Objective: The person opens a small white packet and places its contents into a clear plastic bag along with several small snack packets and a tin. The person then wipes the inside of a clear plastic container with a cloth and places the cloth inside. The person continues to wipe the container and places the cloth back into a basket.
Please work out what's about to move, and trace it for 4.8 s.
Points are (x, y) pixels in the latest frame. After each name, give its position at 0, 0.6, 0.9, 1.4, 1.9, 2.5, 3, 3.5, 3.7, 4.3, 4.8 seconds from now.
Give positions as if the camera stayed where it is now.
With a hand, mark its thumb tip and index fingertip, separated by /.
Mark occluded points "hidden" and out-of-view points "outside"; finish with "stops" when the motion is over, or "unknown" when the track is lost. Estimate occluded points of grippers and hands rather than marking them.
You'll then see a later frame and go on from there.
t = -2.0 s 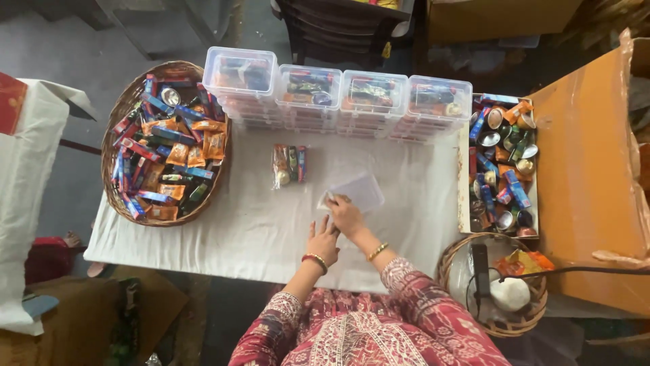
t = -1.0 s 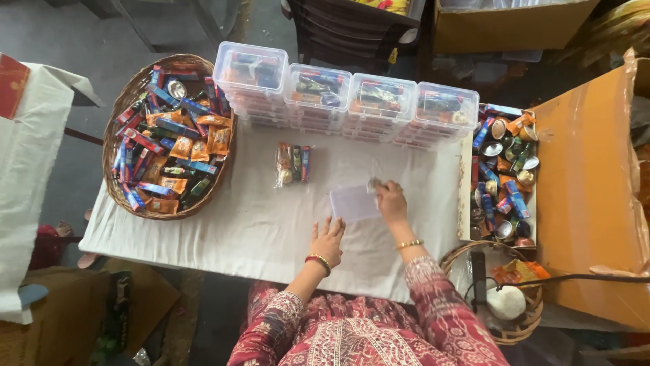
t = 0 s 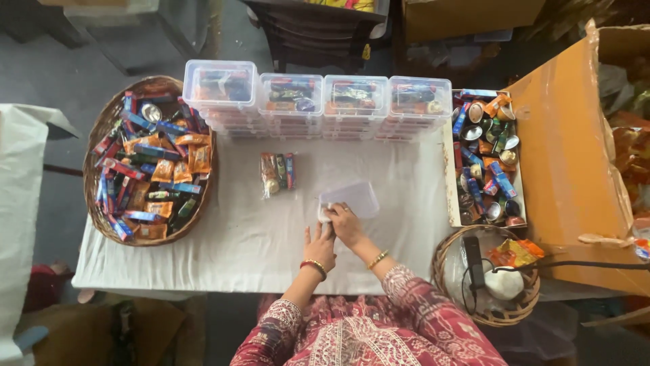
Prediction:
clear plastic container: (350, 200) (347, 201) (337, 205) (346, 197) (344, 199) (342, 200) (338, 200) (347, 195) (338, 202) (349, 198) (346, 202)
small white cloth: (325, 212) (343, 215) (336, 193) (329, 208) (360, 199) (361, 190) (343, 186) (329, 209) (336, 191) (327, 203) (356, 211)
right hand: (333, 216)/(327, 208) (349, 222)/(342, 209) (341, 195)/(332, 190) (333, 220)/(327, 209) (367, 207)/(360, 196) (366, 197)/(361, 187) (351, 192)/(342, 182) (333, 218)/(329, 205) (341, 193)/(335, 186) (333, 209)/(325, 200) (361, 220)/(356, 209)

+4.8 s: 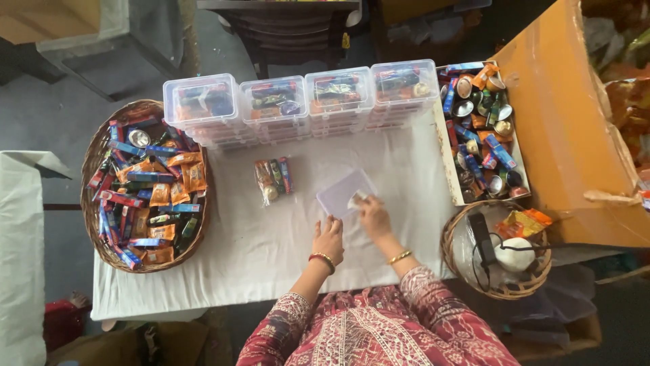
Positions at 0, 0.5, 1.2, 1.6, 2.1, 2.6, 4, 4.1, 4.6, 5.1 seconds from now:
clear plastic container: (345, 193) (348, 192) (355, 197) (351, 199) (348, 196) (351, 200) (355, 196) (355, 198) (336, 203) (331, 205)
small white cloth: (356, 200) (386, 215) (337, 221) (345, 204) (340, 210) (369, 187) (373, 191) (373, 192) (344, 202) (344, 199)
left hand: (342, 251)/(339, 221) (345, 212)/(339, 184) (351, 226)/(344, 200) (347, 223)/(338, 206) (347, 219)/(336, 204) (343, 225)/(336, 206) (354, 212)/(345, 188) (357, 212)/(346, 190) (333, 222)/(323, 204) (329, 226)/(318, 210)
right hand: (362, 209)/(356, 198) (384, 222)/(386, 217) (354, 222)/(342, 214) (358, 204)/(344, 199) (352, 210)/(339, 206) (374, 193)/(368, 181) (371, 200)/(371, 192) (370, 199)/(369, 195) (358, 201)/(344, 193) (357, 196)/(343, 190)

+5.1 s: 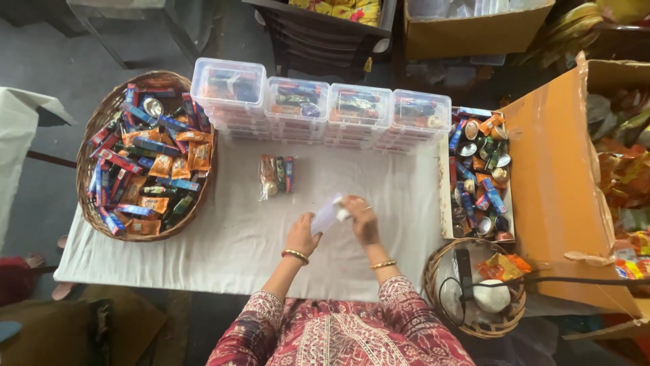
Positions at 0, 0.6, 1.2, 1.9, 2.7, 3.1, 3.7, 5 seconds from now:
clear plastic container: (327, 215) (336, 219) (335, 212) (344, 201) (334, 228) (338, 221) (338, 227) (330, 225)
small white cloth: (342, 210) (346, 208) (351, 210) (346, 197) (354, 213) (387, 211) (352, 205) (319, 209)
left hand: (321, 235)/(313, 217) (334, 232)/(329, 215) (338, 224)/(329, 209) (347, 216)/(336, 193) (316, 221)/(303, 208) (327, 230)/(302, 211) (334, 245)/(324, 204) (337, 245)/(314, 206)
right hand: (355, 211)/(344, 202) (348, 219)/(344, 214) (353, 213)/(350, 202) (356, 206)/(351, 192) (362, 220)/(358, 211) (387, 218)/(390, 213) (356, 212)/(350, 200) (328, 213)/(324, 210)

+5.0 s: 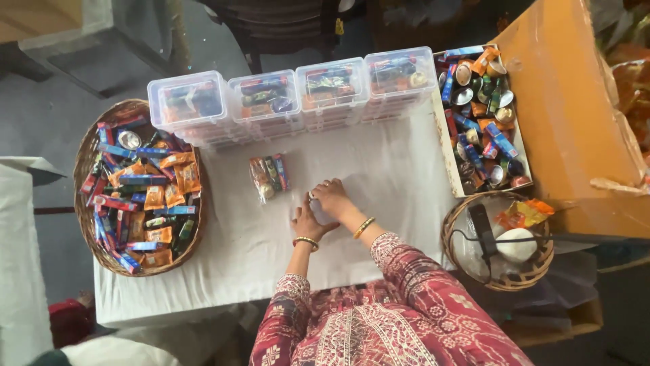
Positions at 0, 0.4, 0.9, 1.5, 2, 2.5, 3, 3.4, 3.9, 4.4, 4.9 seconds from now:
clear plastic container: (327, 207) (338, 199) (338, 199) (339, 199) (340, 194) (341, 194) (333, 197) (335, 203) (325, 200) (328, 204) (338, 210)
small white cloth: (313, 194) (358, 174) (348, 167) (355, 167) (354, 167) (361, 207) (361, 209) (356, 225) (322, 186) (327, 190) (358, 189)
left hand: (339, 226)/(307, 193) (338, 226)/(314, 192) (339, 225)/(317, 192) (339, 225)/(305, 188) (340, 217)/(318, 202) (343, 222)/(318, 183) (341, 218)/(315, 178) (338, 207)/(323, 167) (336, 216)/(307, 183) (338, 219)/(308, 190) (337, 221)/(308, 193)
right hand: (322, 196)/(318, 194) (363, 178)/(363, 172) (351, 170)/(352, 168) (362, 174)/(359, 171) (361, 176)/(360, 169) (360, 216)/(359, 211) (363, 217)/(363, 212) (357, 220)/(359, 218) (330, 191)/(325, 184) (335, 194)/(329, 187) (361, 191)/(359, 183)

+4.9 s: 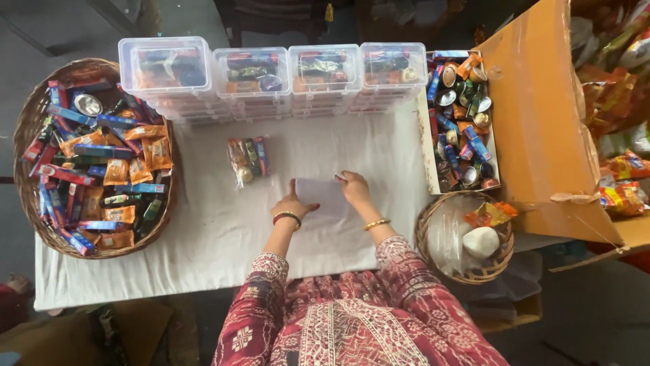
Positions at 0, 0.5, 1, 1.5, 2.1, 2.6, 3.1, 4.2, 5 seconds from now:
clear plastic container: (320, 196) (319, 194) (306, 187) (305, 188) (318, 191) (316, 192) (321, 182) stops
small white cloth: (340, 178) (321, 164) (295, 173) (302, 175) (345, 149) (347, 186) (313, 186) (327, 191) (325, 189)
right hand: (343, 180)/(342, 172) (326, 165)/(327, 161) (302, 172)/(303, 169) (308, 172)/(309, 170) (342, 153)/(345, 152) (345, 187)/(347, 183) (306, 199)/(296, 186) (338, 194)/(324, 181) (338, 197)/(327, 182)

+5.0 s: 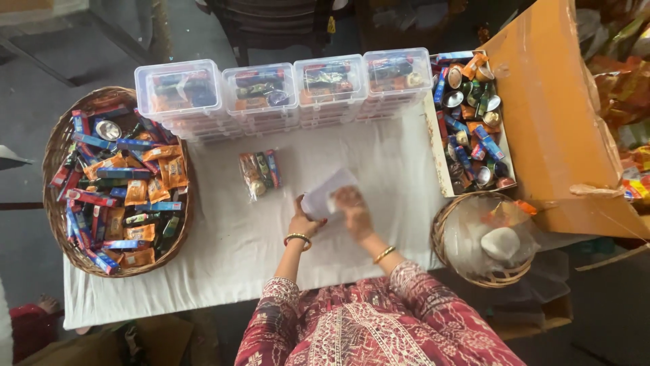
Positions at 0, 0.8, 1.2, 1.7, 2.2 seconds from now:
clear plastic container: (328, 194) (343, 193) stops
small white cloth: (333, 201) (354, 165) (367, 176) stops
clear plastic bag: (493, 238) (493, 238) (493, 238) (498, 216) (513, 230)
left hand: (325, 221)/(301, 196) (334, 222)/(326, 194) (332, 223)/(320, 195) stops
right hand: (346, 209)/(334, 195) (362, 172)/(359, 166) (460, 194)/(465, 184) (513, 214)/(519, 205) (488, 211)/(493, 203)

